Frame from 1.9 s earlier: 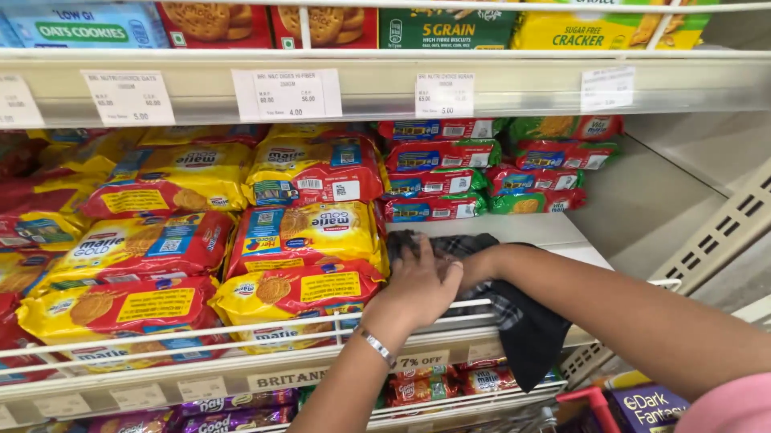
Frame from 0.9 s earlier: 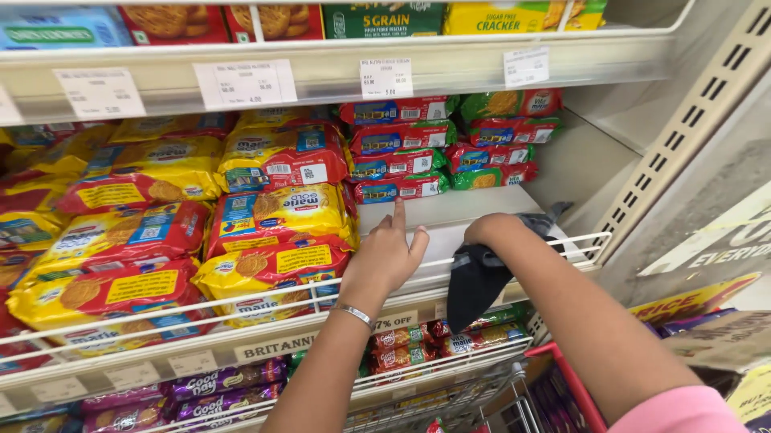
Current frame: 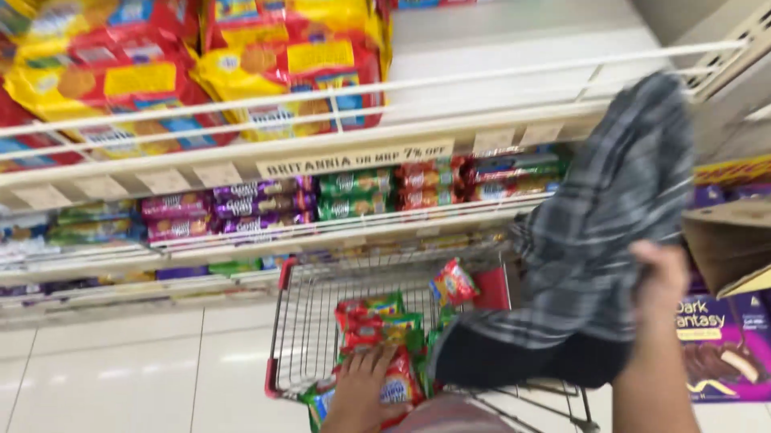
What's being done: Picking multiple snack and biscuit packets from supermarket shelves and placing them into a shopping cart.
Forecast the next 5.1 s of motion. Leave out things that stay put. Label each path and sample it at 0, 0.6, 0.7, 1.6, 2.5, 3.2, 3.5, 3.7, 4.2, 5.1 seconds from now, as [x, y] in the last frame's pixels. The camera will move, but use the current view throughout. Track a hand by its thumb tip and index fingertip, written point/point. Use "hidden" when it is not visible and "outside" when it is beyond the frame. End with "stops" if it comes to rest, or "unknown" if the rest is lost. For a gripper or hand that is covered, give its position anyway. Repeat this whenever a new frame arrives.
dark plaid cloth: [590, 253] [494, 344] [490, 337] [453, 291] [379, 317] [429, 305] [448, 289] [452, 316] [439, 268] [496, 275]
red and green Vita Marie biscuit pack: [392, 385] [367, 366] [373, 344] [420, 358] [409, 371] [399, 325] [416, 345] [413, 342] [406, 332] [446, 169]
left hand: [409, 404]/[391, 343] [383, 362]/[353, 325] [369, 325]/[350, 309] [374, 322]/[405, 312] [365, 316]/[401, 311] [392, 312]/[381, 293] [393, 319]/[408, 313] [381, 308]/[402, 297] [419, 324]/[417, 302] [409, 228]/[360, 174]
right hand: [649, 260]/[640, 251] [517, 309]/[508, 288] [509, 309]/[498, 295] [454, 329]/[457, 295] [404, 352]/[398, 304] [442, 337]/[444, 308] [451, 329]/[444, 293] [459, 321]/[428, 317] [438, 320]/[437, 292] [510, 248]/[522, 212]

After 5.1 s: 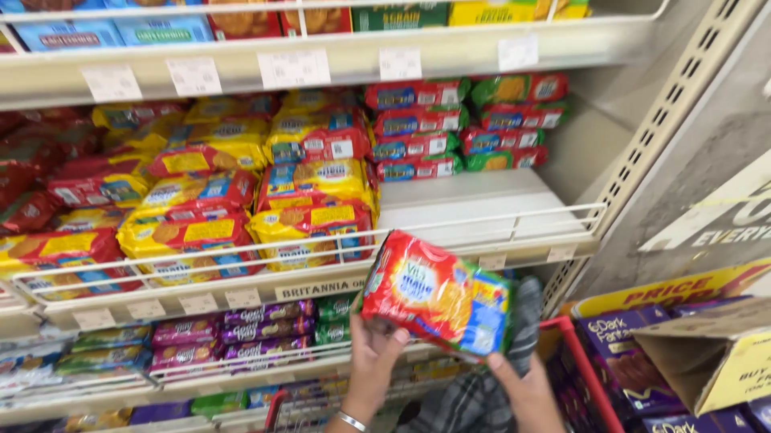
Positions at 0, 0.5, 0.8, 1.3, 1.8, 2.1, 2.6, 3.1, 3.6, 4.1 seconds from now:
dark plaid cloth: [488, 385] [520, 272] [506, 264] [503, 257] [506, 262] [507, 270] outside outside outside outside
red and green Vita Marie biscuit pack: [436, 295] [423, 192] [419, 195] [422, 185] [419, 183] [422, 194] [426, 215] stops
left hand: [403, 331]/[367, 293] [402, 204]/[379, 194] [393, 203]/[389, 198] [397, 204]/[402, 197] [402, 201]/[400, 206] [422, 210]/[413, 214] outside outside outside outside
right hand: [492, 356]/[500, 327] [470, 182]/[487, 166] [457, 198]/[469, 178] [462, 200]/[473, 171] [466, 210]/[457, 177] [467, 202]/[470, 170] outside outside outside outside

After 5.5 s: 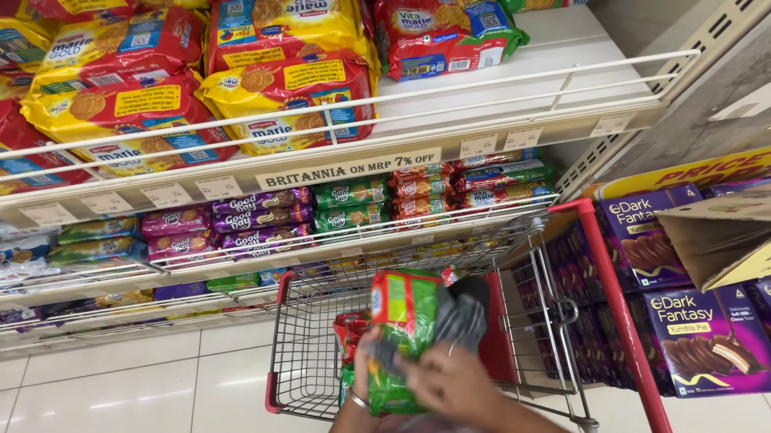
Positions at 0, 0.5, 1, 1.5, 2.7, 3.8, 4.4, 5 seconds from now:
dark plaid cloth: [458, 319] [436, 310] [470, 352] [470, 378] [461, 251] [503, 139] [454, 213] [445, 343]
red and green Vita Marie biscuit pack: [404, 340] [409, 349] [429, 332] [444, 316] [435, 119] outside [419, 24] [419, 24]
left hand: [382, 332]/[408, 327] [382, 332]/[411, 336] [440, 367]/[419, 305] [450, 373]/[448, 308] [418, 141]/[382, 115] [423, 12]/outside [403, 199]/[414, 196] [359, 360]/[344, 361]
right hand: [417, 373]/[419, 368] [438, 334]/[437, 321] [476, 323]/[466, 305] [495, 338]/[475, 325] [458, 216]/[522, 150] outside [462, 179]/[464, 173] [411, 372]/[423, 342]

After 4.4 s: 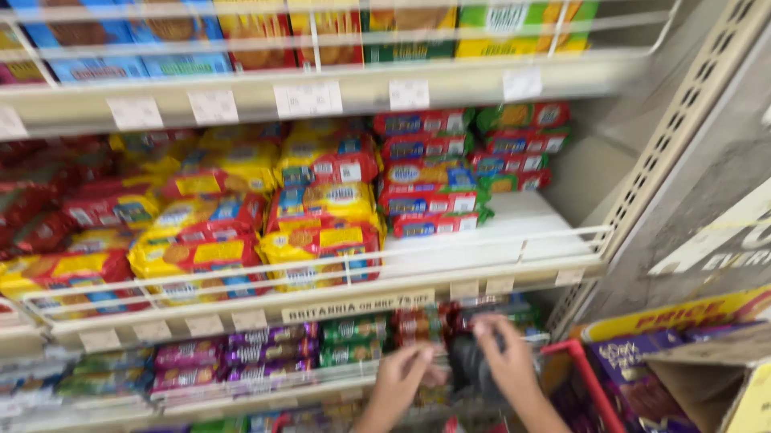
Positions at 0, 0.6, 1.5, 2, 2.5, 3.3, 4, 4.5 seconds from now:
dark plaid cloth: [472, 367] outside outside outside outside outside outside outside
left hand: [423, 351]/[433, 348] outside outside outside outside outside outside outside
right hand: [476, 332]/[478, 326] outside outside outside outside outside outside outside

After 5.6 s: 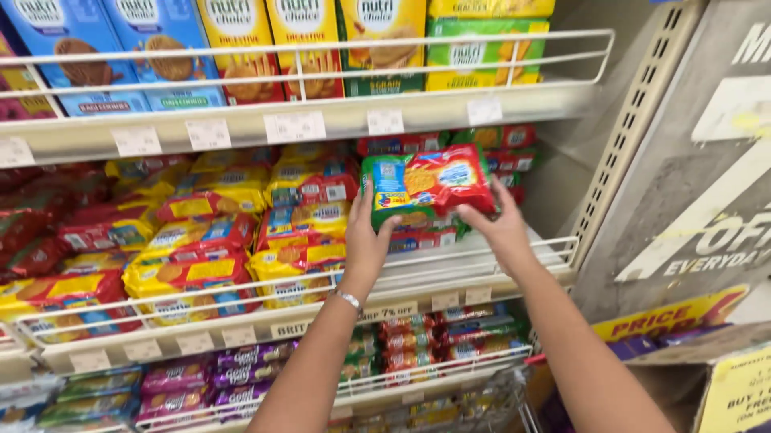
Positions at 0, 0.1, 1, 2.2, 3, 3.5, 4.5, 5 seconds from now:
left hand: [402, 222]/[368, 181] [394, 208]/[366, 176] [377, 231]/[376, 199] outside outside outside outside outside
right hand: [469, 208]/[484, 179] [451, 200]/[476, 171] [440, 214]/[445, 189] outside outside outside outside outside

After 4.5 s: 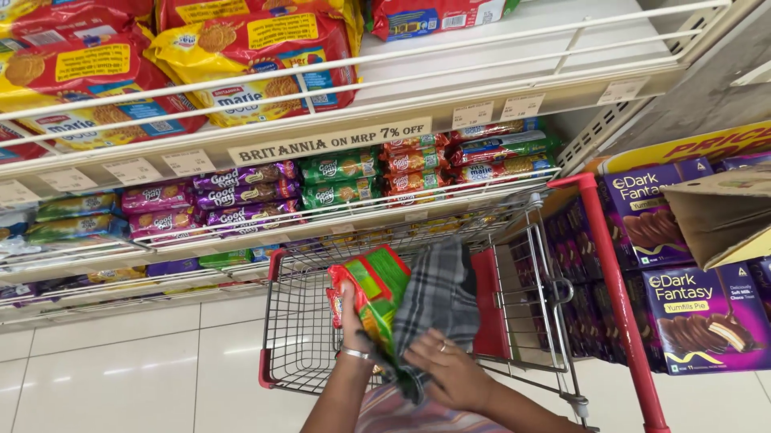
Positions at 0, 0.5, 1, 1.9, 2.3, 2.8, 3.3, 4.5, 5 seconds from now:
dark plaid cloth: [434, 307] [438, 319] [420, 299] [431, 343] hidden hidden hidden [423, 319] [426, 327]
red and green Vita Marie biscuit pack: [379, 301] [401, 345] [389, 326] [404, 279] [466, 131] outside outside hidden hidden
left hand: [344, 284]/[377, 271] [389, 308]/[406, 307] [367, 292]/[393, 291] [359, 259]/[355, 270] [395, 186]/[344, 137] outside [387, 10]/outside [353, 318]/[324, 321] [361, 313]/[338, 317]
right hand: [431, 376]/[415, 343] [403, 298]/[406, 258] [389, 278]/[392, 239] [423, 314]/[449, 272] [502, 187]/[552, 120] [495, 2]/outside [493, 20]/outside [430, 315]/[431, 281] [427, 305]/[430, 297]

